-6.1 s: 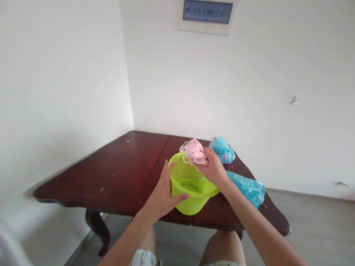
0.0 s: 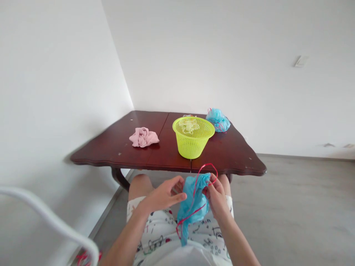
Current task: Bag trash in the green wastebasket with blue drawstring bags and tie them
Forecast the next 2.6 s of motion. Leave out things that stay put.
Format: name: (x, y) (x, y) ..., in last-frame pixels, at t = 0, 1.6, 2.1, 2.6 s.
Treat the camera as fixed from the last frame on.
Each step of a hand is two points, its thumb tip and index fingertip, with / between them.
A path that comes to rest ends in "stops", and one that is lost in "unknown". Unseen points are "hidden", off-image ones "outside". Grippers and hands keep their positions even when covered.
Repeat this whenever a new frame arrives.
blue bag with red drawstring: (194, 201) (195, 193) (196, 195) (192, 203)
left hand: (188, 195)/(186, 192) (181, 179)/(186, 176) (186, 205)/(189, 177) (162, 185)/(172, 176)
right hand: (205, 177)/(204, 181) (199, 184)/(212, 187) unknown

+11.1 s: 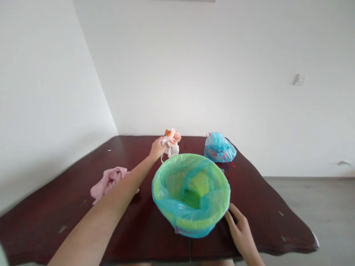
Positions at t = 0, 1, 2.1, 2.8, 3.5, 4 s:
blue bag with red drawstring: (191, 199) (191, 199) (201, 202) (197, 211) (194, 206) (196, 192)
crumpled white and orange wrappers: (171, 143) (208, 200) (188, 206) (188, 206) (188, 206) hidden
left hand: (165, 140)/(166, 139) (202, 202)/(207, 199) (162, 207)/(165, 204) (160, 237)/(166, 238) (161, 236)/(164, 244) (158, 176)/(156, 184)
right hand: (223, 210)/(219, 208) (222, 209)/(217, 209) (230, 218)/(229, 214) (228, 236)/(225, 233) (234, 230)/(229, 232) (234, 188)/(237, 192)

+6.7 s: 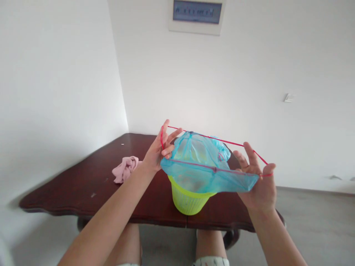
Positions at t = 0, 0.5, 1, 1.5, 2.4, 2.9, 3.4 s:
blue bag with red drawstring: (202, 164) (203, 165) (202, 164) (202, 173) (205, 195) (202, 201) (201, 200)
left hand: (169, 133)/(169, 120) (172, 136)/(167, 123) (168, 137)/(159, 121) (177, 155)/(151, 122) (213, 189)/(194, 139) (208, 196)/(190, 143) (203, 199)/(189, 147)
right hand: (274, 163)/(246, 145) (253, 158)/(271, 142) (265, 153)/(278, 141) (265, 159)/(289, 143) (242, 165)/(240, 145) (250, 213)/(237, 188) (251, 198)/(229, 192)

